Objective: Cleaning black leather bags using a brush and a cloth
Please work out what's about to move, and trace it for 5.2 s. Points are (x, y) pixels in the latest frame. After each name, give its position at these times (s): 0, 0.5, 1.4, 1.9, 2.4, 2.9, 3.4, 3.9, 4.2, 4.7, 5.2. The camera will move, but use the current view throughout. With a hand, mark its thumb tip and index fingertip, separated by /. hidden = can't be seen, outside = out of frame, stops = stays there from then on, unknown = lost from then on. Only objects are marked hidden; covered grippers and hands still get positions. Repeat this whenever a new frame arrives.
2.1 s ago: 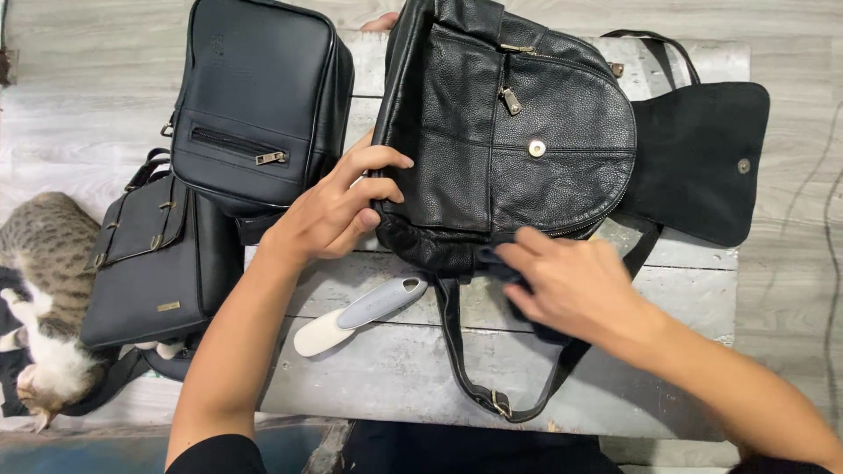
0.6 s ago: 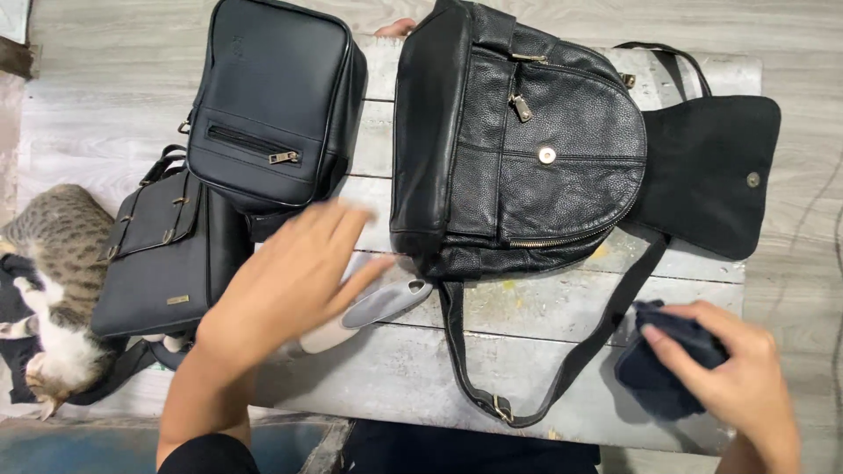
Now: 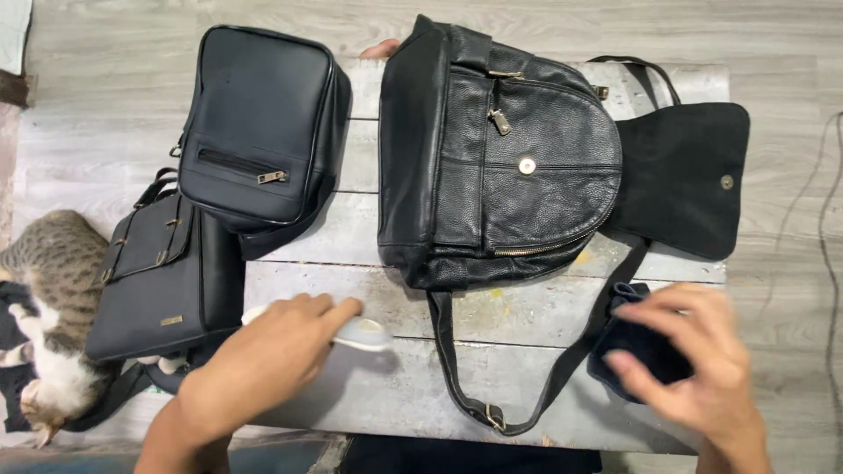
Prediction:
black pebbled leather backpack: (504, 165) (504, 165) (494, 169) (462, 190) (445, 216) (444, 216) (460, 229) (466, 215) (473, 212) (484, 204) (491, 216)
white and grey brush: (336, 329) (616, 334) (697, 358) (795, 356) (706, 225) (656, 214) (652, 251) (674, 288) (657, 263) (648, 315) (632, 354)
dark navy cloth: (637, 345) (698, 339) (645, 349) (712, 362) (661, 266) (645, 264) (660, 301) (675, 333) (661, 307) (661, 355) (646, 395)
left hand: (324, 336)/(350, 322) (554, 379)/(599, 390) (382, 257)/(404, 187) (320, 254)/(359, 209) (301, 263)/(328, 222) (320, 265)/(337, 202) (301, 274)/(354, 216) (314, 209)/(374, 157) (328, 187)/(381, 142) (430, 147)/(430, 122) (457, 125)/(463, 115)
right hand: (611, 355)/(625, 313) (549, 314)/(528, 333) (631, 350)/(664, 318) (707, 367)/(727, 325) (637, 246)/(635, 216) (615, 250)/(588, 201) (624, 289)/(589, 257) (635, 321)/(599, 240) (625, 292)/(599, 232) (620, 344)/(608, 300) (602, 383)/(593, 340)

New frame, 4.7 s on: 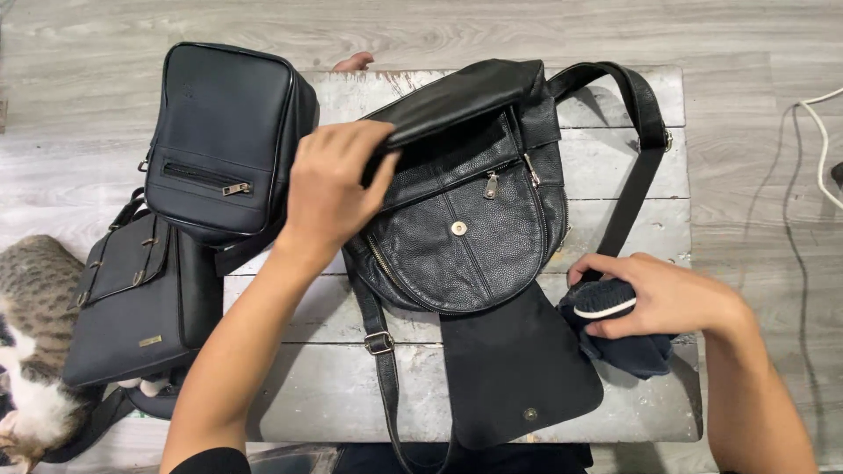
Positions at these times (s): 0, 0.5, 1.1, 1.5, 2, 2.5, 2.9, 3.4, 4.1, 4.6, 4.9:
black pebbled leather backpack: (452, 205) (459, 216) (470, 217) (452, 216) (437, 213) (437, 213) (437, 213) (437, 213) (437, 211) (430, 189) (431, 191)
white and grey brush: (605, 302) (590, 341) (572, 357) (530, 370) (501, 370) (509, 309) (586, 226) (633, 182) (588, 187) (584, 185) (577, 193)
dark navy cloth: (622, 340) (609, 380) (590, 392) (549, 401) (513, 400) (453, 323) (300, 260) (288, 287) stops
left hand: (393, 153)/(391, 129) (418, 130)/(422, 120) (403, 164)/(365, 123) (385, 222)/(340, 165) (367, 218)/(351, 192) (478, 336)/(477, 257) (316, 264)/(298, 225) (335, 267)/(309, 231) (465, 321)/(487, 258) (477, 283)/(487, 225) (485, 283)/(484, 223)
right hand: (589, 334)/(576, 292) (574, 372)/(564, 331) (554, 389)/(533, 334) (525, 396)/(497, 328) (491, 394)/(471, 349) (489, 335)/(464, 272) (566, 235)/(572, 198) (619, 194)/(613, 172) (596, 203)/(588, 163) (589, 201)/(587, 163) (581, 204)/(576, 177)

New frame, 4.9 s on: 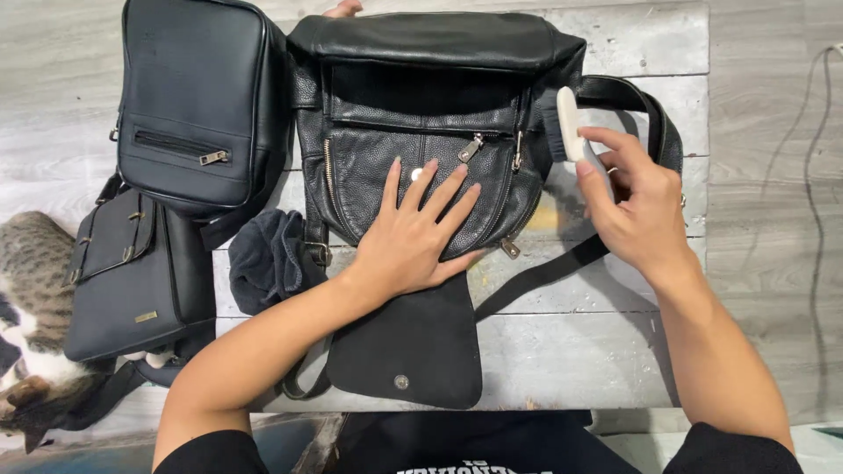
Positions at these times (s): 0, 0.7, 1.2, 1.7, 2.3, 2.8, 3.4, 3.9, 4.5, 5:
white and grey brush: (582, 153) (561, 179) (564, 135) (561, 140) (541, 219) (526, 261) (541, 241) (542, 244) (561, 161) (560, 179)
left hand: (480, 253)/(479, 188) (481, 245)/(477, 193) (473, 239)/(472, 192) (474, 240)/(472, 192) (476, 241)/(474, 191) (477, 243)/(473, 191) (473, 238)/(471, 190) (466, 234)/(468, 187) (484, 256)/(496, 204) (483, 252)/(490, 199)
right hand: (586, 165)/(581, 134) (573, 199)/(564, 166) (574, 153)/(567, 120) (558, 155)/(558, 121) (544, 242)/(537, 210) (538, 286)/(524, 253) (547, 267)/(537, 235) (547, 270)/(537, 238) (559, 182)/(556, 151) (556, 205)/(551, 173)

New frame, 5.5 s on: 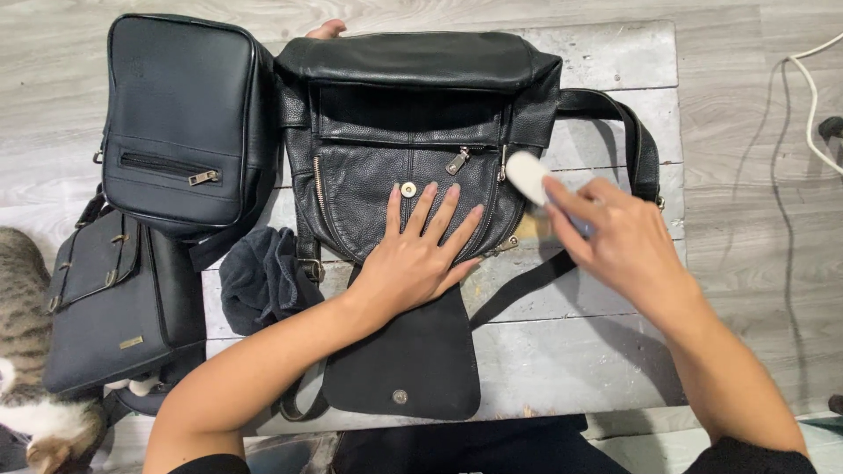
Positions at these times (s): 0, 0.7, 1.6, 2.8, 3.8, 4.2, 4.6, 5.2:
white and grey brush: (548, 195) (547, 162) (563, 149) (574, 128) (549, 147) (546, 149) (548, 144) (547, 165)
right hand: (554, 212)/(545, 194) (547, 183)/(543, 159) (561, 162)/(559, 135) (571, 139)/(566, 114) (544, 160)/(541, 135) (542, 168)/(542, 145) (545, 159)/(544, 131) (546, 184)/(543, 155)

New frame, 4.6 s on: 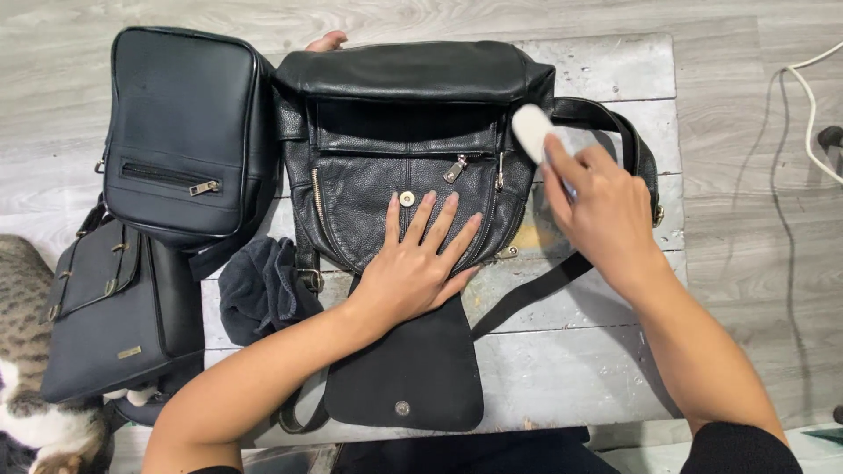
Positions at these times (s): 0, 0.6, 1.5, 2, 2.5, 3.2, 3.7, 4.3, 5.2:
white and grey brush: (547, 155) (546, 177) (544, 170) (567, 133) (560, 151) (545, 147) (537, 173) (566, 136) (553, 146)
right hand: (544, 170)/(543, 143) (545, 196)/(542, 167) (543, 186)/(541, 160) (560, 148)/(564, 117) (554, 165)/(557, 141) (542, 160)/(541, 131) (533, 189)/(531, 161) (564, 150)/(564, 120) (545, 159)/(549, 127)

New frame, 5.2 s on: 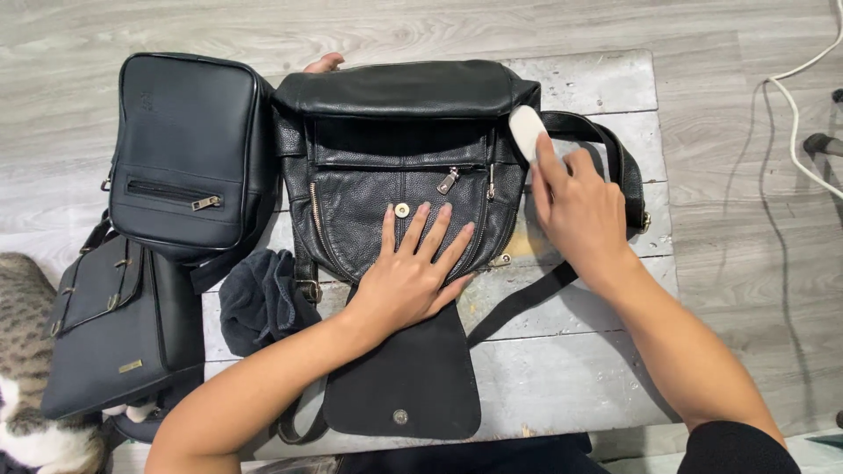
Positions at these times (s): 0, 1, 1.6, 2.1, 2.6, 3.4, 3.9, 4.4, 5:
white and grey brush: (539, 157) (527, 213) (534, 184) (540, 164) (529, 189) (527, 198) (527, 196) (544, 171) (532, 179)
right hand: (532, 170)/(535, 139) (527, 232)/(522, 205) (533, 198)/(529, 172) (533, 177)/(532, 151) (524, 207)/(523, 179) (526, 216)/(523, 190) (525, 212)/(521, 184) (538, 191)/(538, 156) (527, 200)/(525, 167)

